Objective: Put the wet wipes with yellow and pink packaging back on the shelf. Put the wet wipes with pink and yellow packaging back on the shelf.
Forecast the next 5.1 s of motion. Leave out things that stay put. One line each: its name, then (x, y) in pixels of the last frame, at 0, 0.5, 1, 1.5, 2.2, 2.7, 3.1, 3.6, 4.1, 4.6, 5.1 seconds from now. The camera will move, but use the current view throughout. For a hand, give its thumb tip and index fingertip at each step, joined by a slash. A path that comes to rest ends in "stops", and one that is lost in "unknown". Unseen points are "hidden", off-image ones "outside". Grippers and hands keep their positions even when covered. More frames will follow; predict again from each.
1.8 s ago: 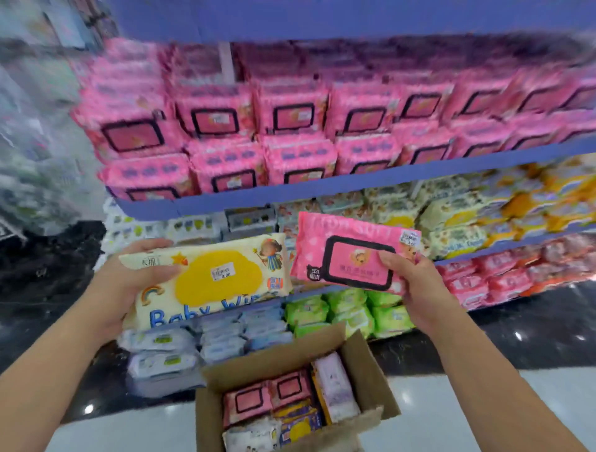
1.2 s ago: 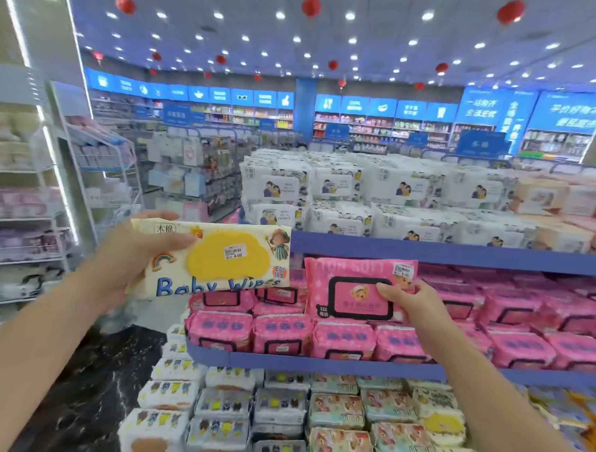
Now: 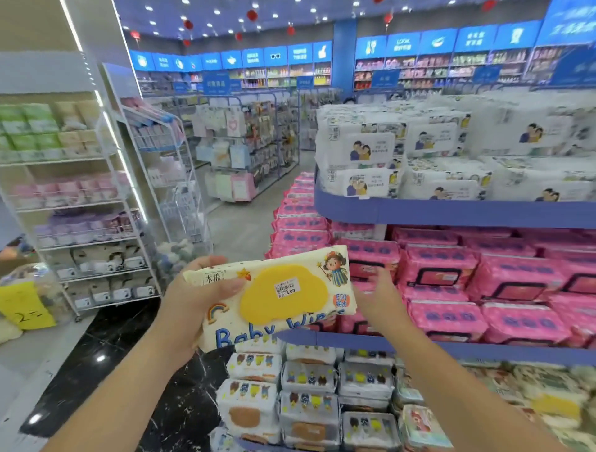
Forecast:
cream Baby Wipes pack with yellow lid: (275, 296) (534, 384) outside outside outside stops
left hand: (241, 296)/(232, 263) outside/(538, 340) outside outside outside outside outside outside outside outside outside
right hand: (342, 280)/(371, 270) outside outside outside outside outside outside outside outside outside outside

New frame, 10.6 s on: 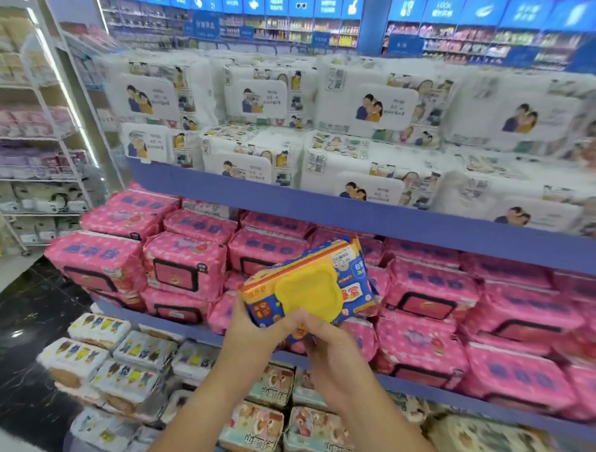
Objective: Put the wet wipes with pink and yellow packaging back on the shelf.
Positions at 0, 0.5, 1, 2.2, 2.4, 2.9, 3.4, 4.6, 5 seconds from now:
blue and yellow wipes pack: (309, 289) (482, 368) outside outside outside outside outside outside outside
left hand: (303, 315)/(279, 288) outside/(585, 384) outside outside outside unknown
right hand: (296, 313)/(293, 301) outside outside outside outside unknown

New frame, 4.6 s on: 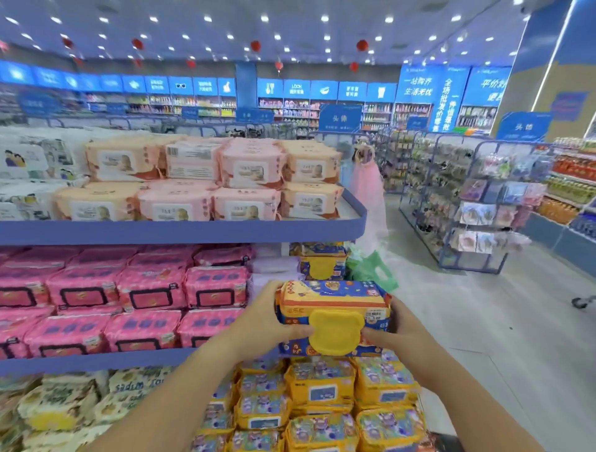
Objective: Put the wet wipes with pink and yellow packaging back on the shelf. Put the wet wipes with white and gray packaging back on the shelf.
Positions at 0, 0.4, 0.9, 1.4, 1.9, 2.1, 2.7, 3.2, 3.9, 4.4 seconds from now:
blue and yellow wipes pack: (333, 320) (344, 287) (314, 297) (314, 292) (333, 279) (333, 279) hidden hidden hidden hidden
left hand: (310, 330)/(299, 293) (330, 282)/(321, 262) (316, 279)/(308, 264) (323, 274)/(315, 262) (249, 350)/(231, 341) outside outside outside outside outside
right hand: (355, 335)/(363, 304) (367, 289)/(365, 262) (344, 281)/(346, 262) (348, 278)/(352, 268) (282, 320)/(291, 306) (167, 395)/(181, 376) outside outside outside outside

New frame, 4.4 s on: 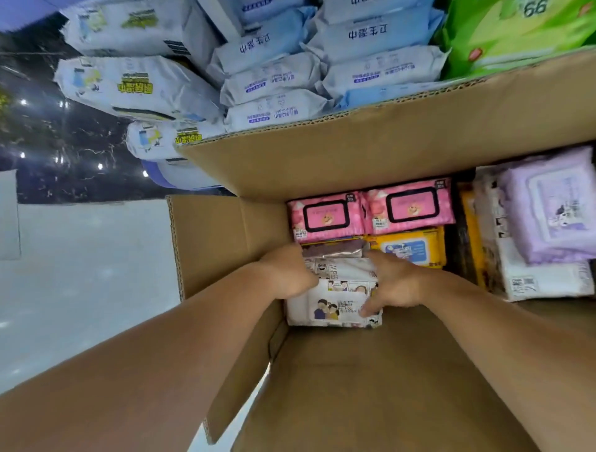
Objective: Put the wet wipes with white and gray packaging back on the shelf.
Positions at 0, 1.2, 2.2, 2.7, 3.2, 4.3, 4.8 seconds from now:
white wipes pack with family picture: (333, 294) (433, 219) hidden hidden hidden hidden hidden
gray wipes pack with orange lid: (332, 250) (352, 275) (297, 429) hidden hidden hidden hidden
left hand: (312, 282)/(311, 270) (357, 279)/(317, 269) unknown
right hand: (354, 313)/(361, 249) (482, 211)/(455, 197) unknown

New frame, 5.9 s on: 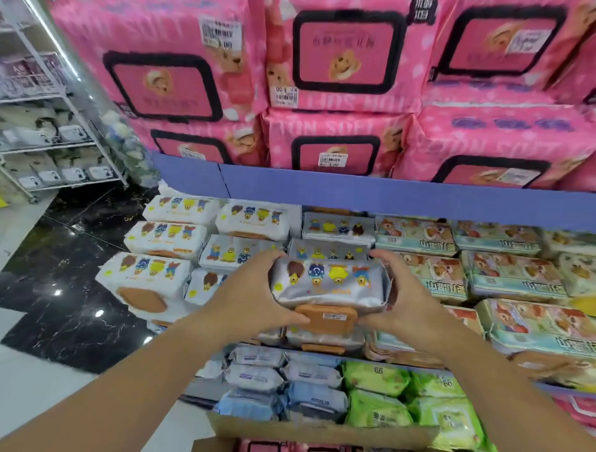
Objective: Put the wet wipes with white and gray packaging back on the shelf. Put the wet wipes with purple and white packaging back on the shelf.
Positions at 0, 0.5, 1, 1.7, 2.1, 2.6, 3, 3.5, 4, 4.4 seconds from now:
gray wipes pack with orange lid: (330, 294) (319, 290) (329, 310) (305, 318) (305, 318) (305, 318) (305, 318) (305, 318) hidden hidden
left hand: (313, 316)/(294, 251) (305, 309)/(287, 252) (315, 324)/(297, 270) (314, 451)/(312, 409) outside outside outside outside outside outside
right hand: (354, 324)/(361, 262) (347, 312)/(350, 263) (350, 331)/(358, 279) (393, 419)/(384, 379) outside outside outside outside outside outside/(381, 451)

